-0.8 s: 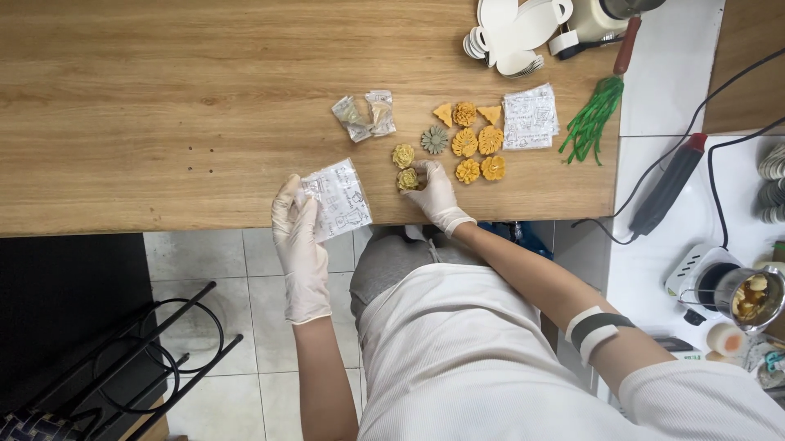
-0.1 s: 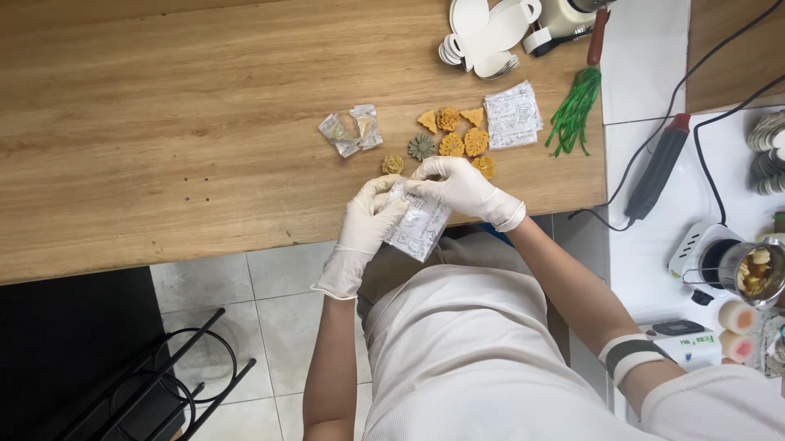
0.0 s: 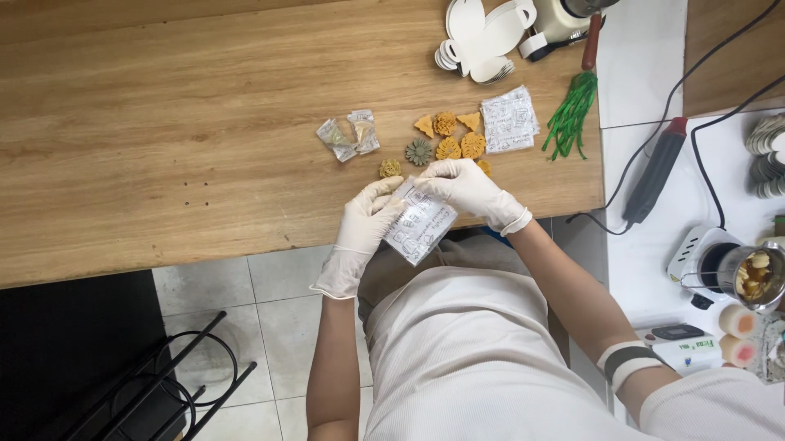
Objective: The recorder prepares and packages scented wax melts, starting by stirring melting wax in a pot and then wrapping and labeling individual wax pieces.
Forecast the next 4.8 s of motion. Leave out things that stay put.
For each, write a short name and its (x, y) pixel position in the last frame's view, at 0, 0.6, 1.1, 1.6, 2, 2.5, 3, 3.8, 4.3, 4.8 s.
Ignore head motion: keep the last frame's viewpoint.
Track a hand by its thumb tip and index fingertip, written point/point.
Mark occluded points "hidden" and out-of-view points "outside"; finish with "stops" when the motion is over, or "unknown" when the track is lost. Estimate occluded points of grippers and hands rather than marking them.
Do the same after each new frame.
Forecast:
printed translucent wrapper bag: (418, 222) (455, 186) (518, 141) (509, 117) (505, 110) (508, 110) (510, 118) stops
printed translucent wrapper bag: (363, 131) (363, 131) (363, 131) (363, 131) (363, 131) (363, 131) (380, 120) (418, 172) (439, 165) (449, 157)
beige tree-shaped wax melt: (361, 132) (361, 132) (361, 132) (361, 132) (361, 132) (361, 132) (370, 145) (392, 175) (409, 170) (413, 154)
left hand: (404, 204)/(402, 182) (440, 176)/(437, 154) (503, 174)/(490, 146) (503, 123)/(504, 107) (489, 94)/(491, 107) (435, 101)/(414, 97) (387, 127)/(352, 104) (415, 181)/(407, 163) (429, 175)/(419, 159) (424, 154)/(423, 143)
right hand: (416, 187)/(415, 191) (506, 134)/(495, 147) (542, 137)/(536, 133) (528, 109)/(529, 104) (510, 120)/(512, 102) (527, 115)/(512, 94) (526, 134)/(516, 117) (433, 173)/(425, 155) (478, 177)/(481, 147) (501, 161)/(496, 134)

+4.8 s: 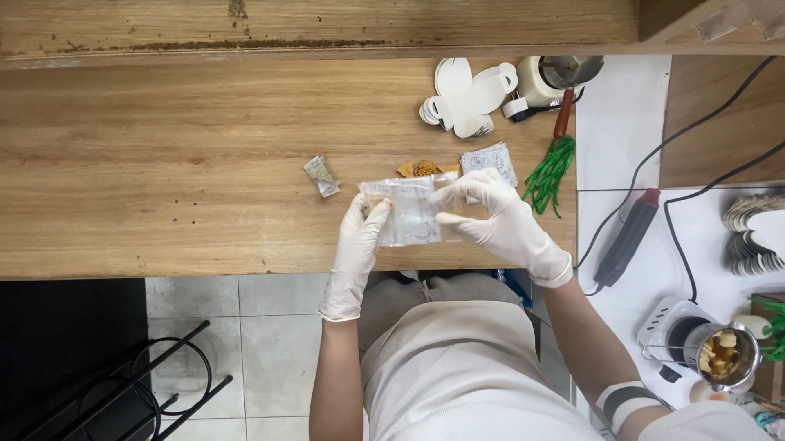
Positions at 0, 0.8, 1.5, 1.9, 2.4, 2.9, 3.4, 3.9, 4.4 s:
printed translucent wrapper bag: (405, 211) (415, 183) (403, 202) (379, 259) (289, 283) (316, 267) (357, 245) (413, 234) (499, 175)
beige tree-shaped wax melt: (377, 202) (382, 179) (384, 212) (371, 273) (404, 234) (401, 214) stops
left hand: (385, 204)/(385, 193) (393, 173)/(390, 160) (372, 187)/(369, 182) (353, 246)/(345, 257) (260, 285)/(268, 296) (290, 264)/(298, 271) (332, 240)/(337, 250) (393, 227)/(393, 230) (472, 201)/(469, 193)
right hand: (440, 225)/(438, 200) (453, 200)/(436, 183) (415, 227)/(402, 192) (384, 274)/(368, 247) (408, 245)/(405, 220) (402, 226)/(406, 202) (421, 219)/(421, 211) (431, 224)/(423, 227) (516, 165)/(510, 170)

